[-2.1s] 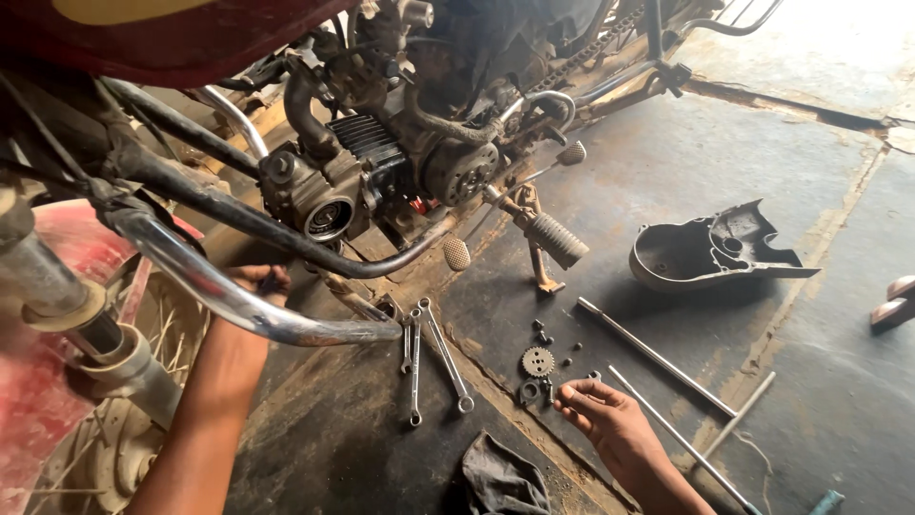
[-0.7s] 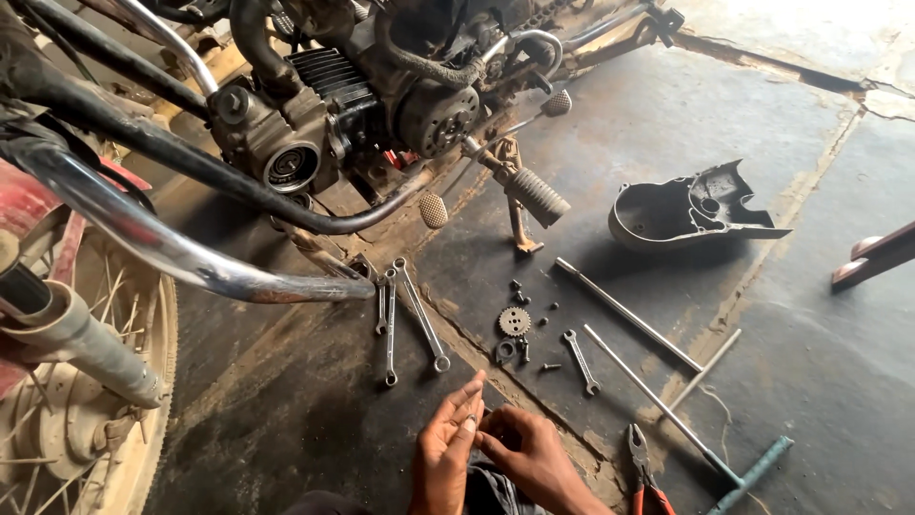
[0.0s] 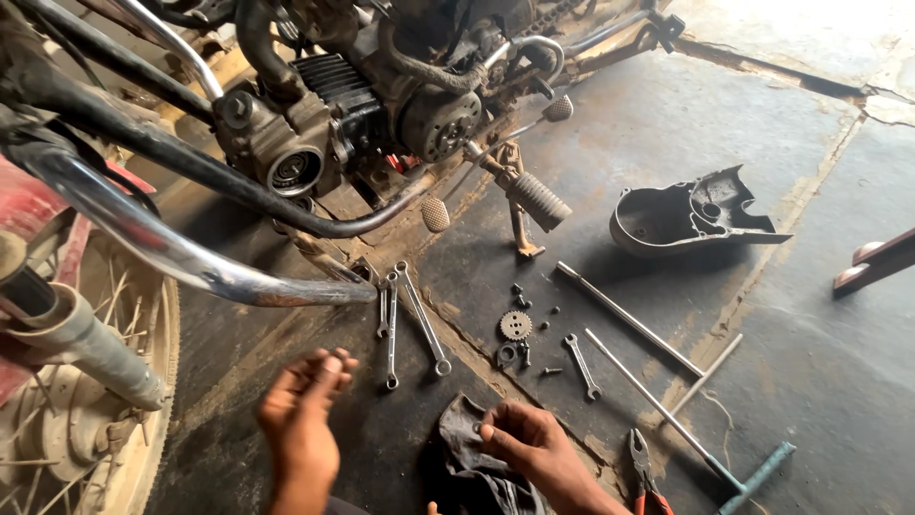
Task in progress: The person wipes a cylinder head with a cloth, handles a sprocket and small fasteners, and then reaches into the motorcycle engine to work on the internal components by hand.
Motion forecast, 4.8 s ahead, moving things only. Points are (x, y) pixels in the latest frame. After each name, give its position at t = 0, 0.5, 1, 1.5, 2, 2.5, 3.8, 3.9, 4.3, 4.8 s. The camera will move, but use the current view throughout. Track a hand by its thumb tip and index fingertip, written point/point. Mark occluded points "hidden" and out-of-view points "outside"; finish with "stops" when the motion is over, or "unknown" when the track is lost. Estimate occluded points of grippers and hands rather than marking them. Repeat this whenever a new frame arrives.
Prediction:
small metal washers: (485, 426) (497, 415) (498, 411) (496, 409) (499, 409) (504, 396) (511, 389) stops
left hand: (331, 363)/(327, 354) (191, 182)/(189, 176) (186, 142)/(182, 140) (163, 144)/(187, 145) (208, 150)/(206, 137) (440, 393)/(443, 375) (237, 152)/(233, 167) (241, 147)/(239, 161) (257, 153)/(262, 163) (271, 162)/(281, 169)
right hand: (484, 430)/(483, 438) (495, 418)/(497, 427) (495, 417)/(498, 424) (494, 416)/(496, 424) (495, 414)/(499, 424) (504, 402)/(503, 410) (515, 386)/(505, 404) stops

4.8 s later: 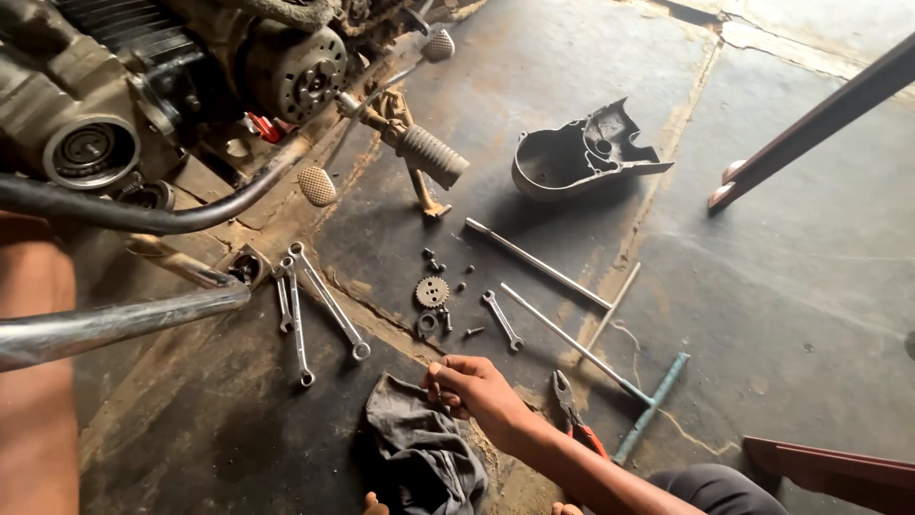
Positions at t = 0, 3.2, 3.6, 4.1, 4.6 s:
small metal washers: (432, 368) (440, 356) (524, 263) (538, 258) (532, 259)
right hand: (433, 370)/(429, 389) (443, 357)/(435, 369) (535, 274)/(523, 266) (550, 255)/(538, 251) (545, 255)/(532, 253)

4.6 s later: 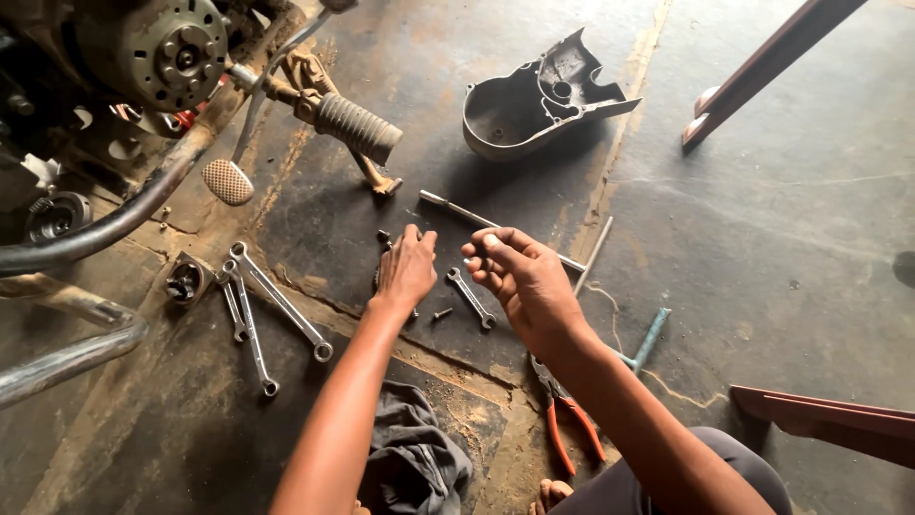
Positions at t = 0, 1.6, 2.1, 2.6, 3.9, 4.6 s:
dark grey cloth rag: (412, 452) hidden (488, 423) hidden (443, 390) (426, 402)
right hand: (491, 239)/(479, 237) (428, 355)/(435, 340) (432, 383)/(437, 366) (447, 400)/(462, 370) (442, 423)/(458, 400) (497, 368)/(465, 364)

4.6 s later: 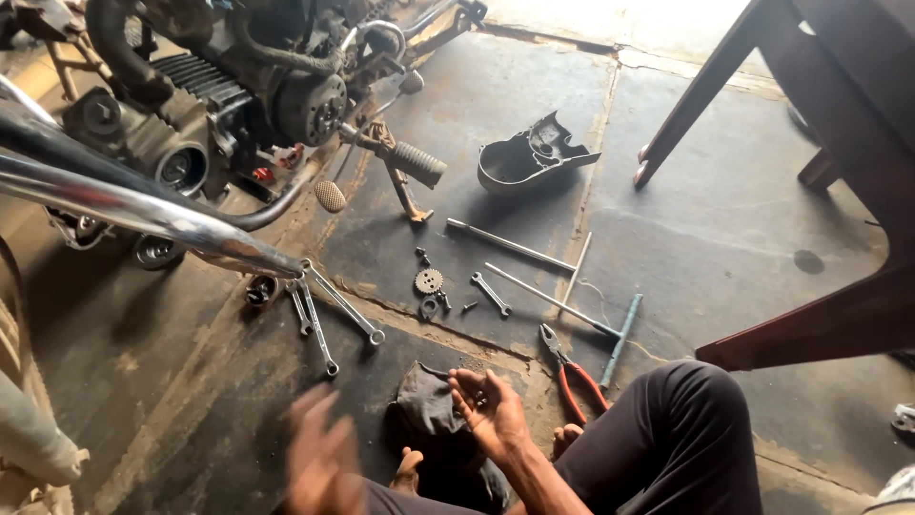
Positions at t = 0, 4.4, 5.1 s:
left hand: (339, 429)/(330, 406) (456, 456)/(432, 436) (412, 371)/(446, 373)
right hand: (489, 371)/(462, 371) (475, 374)/(466, 382) (454, 375)/(435, 373)

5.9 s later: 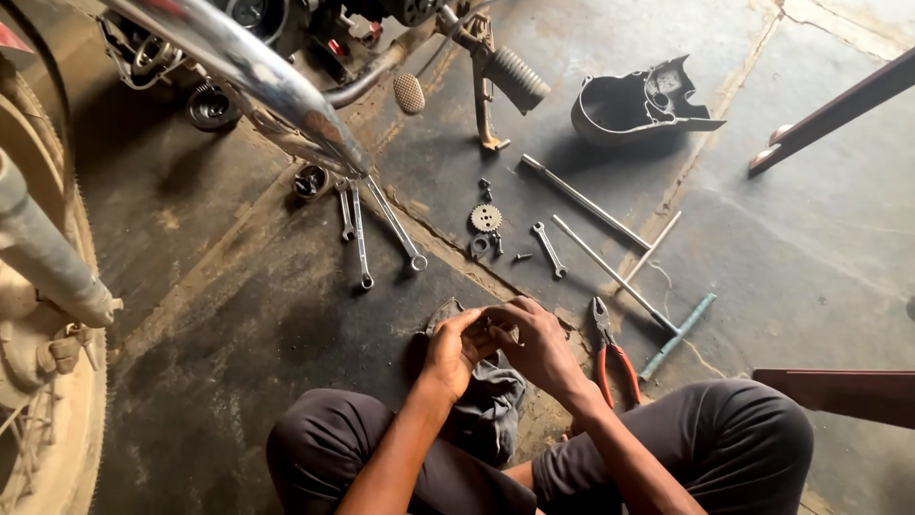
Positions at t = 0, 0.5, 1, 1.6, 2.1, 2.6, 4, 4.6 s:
left hand: (472, 312)/(490, 311) (479, 310)/(487, 315) (525, 324)/(523, 317) (320, 192)/(331, 198) (185, 62)/(191, 61) (177, 35)/(171, 36) (167, 57)/(178, 54) (193, 58)/(171, 35)
right hand: (494, 335)/(487, 309) (492, 317)/(493, 301) (525, 304)/(497, 309) (501, 314)/(485, 322) (485, 308)/(470, 320) (482, 310)/(470, 321) stops

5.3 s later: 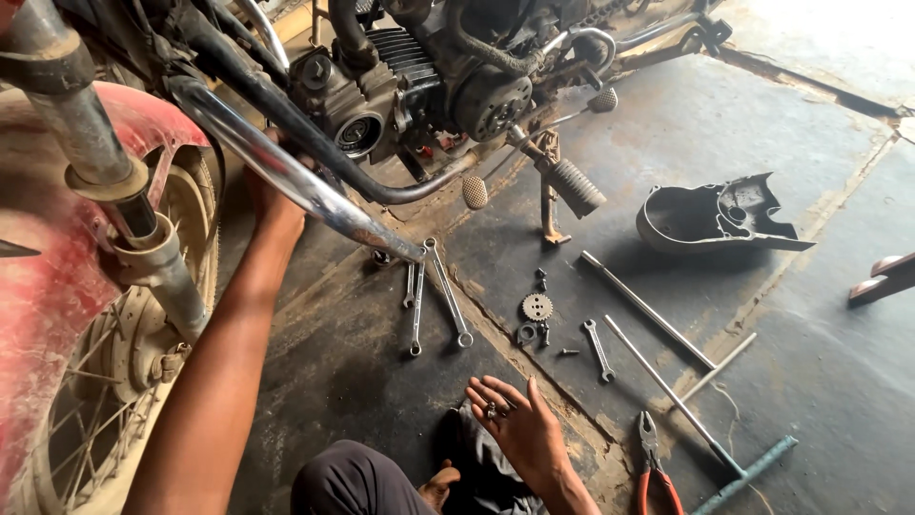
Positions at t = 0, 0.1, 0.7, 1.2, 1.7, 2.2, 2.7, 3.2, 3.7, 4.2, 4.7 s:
left hand: (299, 147)/(293, 136) (310, 160)/(297, 152) (473, 413)/(472, 405) (324, 225)/(326, 229) (277, 100)/(262, 92) (266, 92)/(248, 83) (280, 93)/(268, 78) (274, 86)/(261, 75) (280, 97)/(247, 69) (251, 60)/(241, 75) (268, 61)/(263, 93)
right hand: (533, 378)/(484, 380) (532, 378)/(482, 379) (515, 380)/(468, 385) (521, 385)/(486, 395) (511, 391)/(476, 399) (506, 393)/(475, 400) (508, 393)/(478, 399) stops

